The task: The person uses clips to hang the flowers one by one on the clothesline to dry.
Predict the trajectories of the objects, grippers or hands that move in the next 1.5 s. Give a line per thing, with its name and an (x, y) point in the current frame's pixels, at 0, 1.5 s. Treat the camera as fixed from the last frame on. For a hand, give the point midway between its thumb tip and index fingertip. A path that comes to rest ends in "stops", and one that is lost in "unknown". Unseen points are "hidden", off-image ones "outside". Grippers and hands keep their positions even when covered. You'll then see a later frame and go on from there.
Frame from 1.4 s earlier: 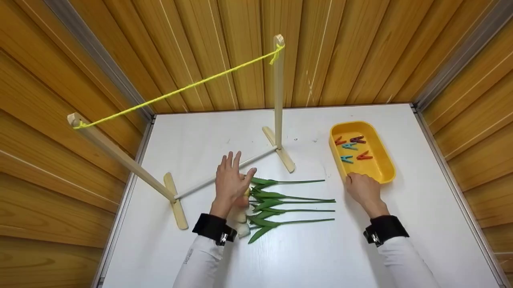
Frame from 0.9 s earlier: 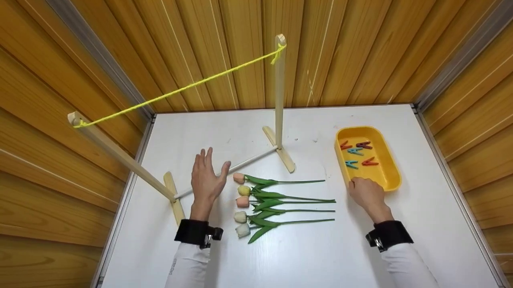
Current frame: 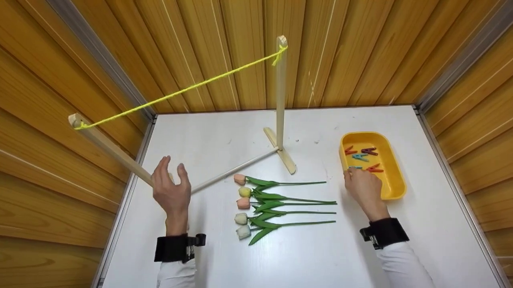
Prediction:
left hand: (180, 162) (149, 174)
right hand: (354, 178) (317, 153)

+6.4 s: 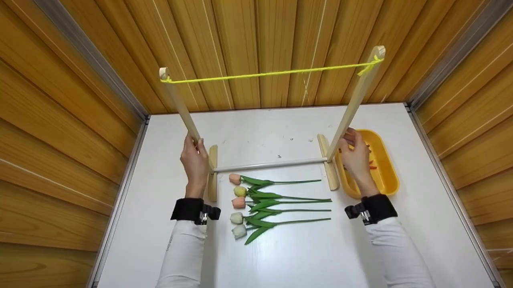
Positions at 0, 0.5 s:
right hand: (348, 135) (345, 125)

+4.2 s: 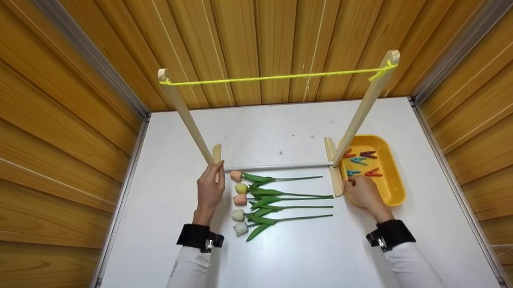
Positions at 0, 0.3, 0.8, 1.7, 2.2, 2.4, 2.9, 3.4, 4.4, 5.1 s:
turquoise clothes clip: (353, 173) (354, 176) (353, 177) (353, 177) (353, 176) (353, 173) (352, 166) (337, 167) (324, 166) (326, 161)
pale blue-white tulip: (273, 222) (273, 222) (273, 222) (273, 222) (273, 222) (273, 222) (273, 222) (273, 222) (275, 220) (273, 210)
left hand: (228, 167) (235, 169) (242, 172) (278, 201) (286, 209) (287, 212) (288, 217) (287, 221) (282, 223) (279, 214)
right hand: (349, 187) (350, 189) (359, 175) (357, 179) (359, 179) (359, 176) (360, 170) (344, 171) (332, 171) (335, 166)

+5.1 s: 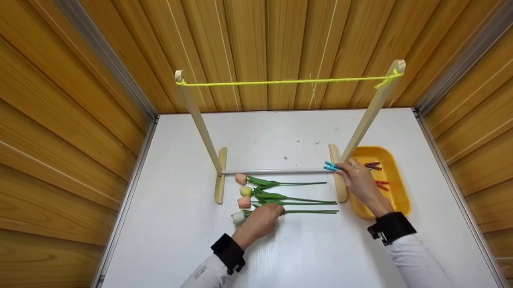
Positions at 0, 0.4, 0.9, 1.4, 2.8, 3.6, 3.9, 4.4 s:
turquoise clothes clip: (331, 166) (332, 164) (330, 166) (328, 165) (319, 167) (295, 143) (283, 133) (260, 111)
pale blue-white tulip: (277, 212) (276, 200) (257, 171) (236, 151) (219, 129) stops
left hand: (283, 218) (278, 206) (264, 176) (243, 157) (229, 133) stops
right hand: (339, 172) (341, 170) (338, 171) (336, 171) (327, 170) (305, 147) (294, 135) (273, 112)

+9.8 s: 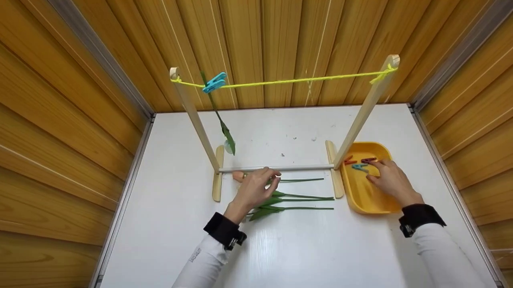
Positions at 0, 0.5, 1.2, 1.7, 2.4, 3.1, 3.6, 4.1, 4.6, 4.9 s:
red clothes clip: hidden (373, 179) (360, 181) (363, 183) (363, 173) (350, 160) (334, 154) (328, 151) stops
left hand: (284, 180) (284, 183) (284, 183) (285, 185) (288, 192) (289, 196) (291, 207) (290, 212) (285, 211) (286, 211)
right hand: (374, 172) (376, 180) (365, 186) (371, 187) (370, 177) (358, 164) (344, 159) (338, 157) stops

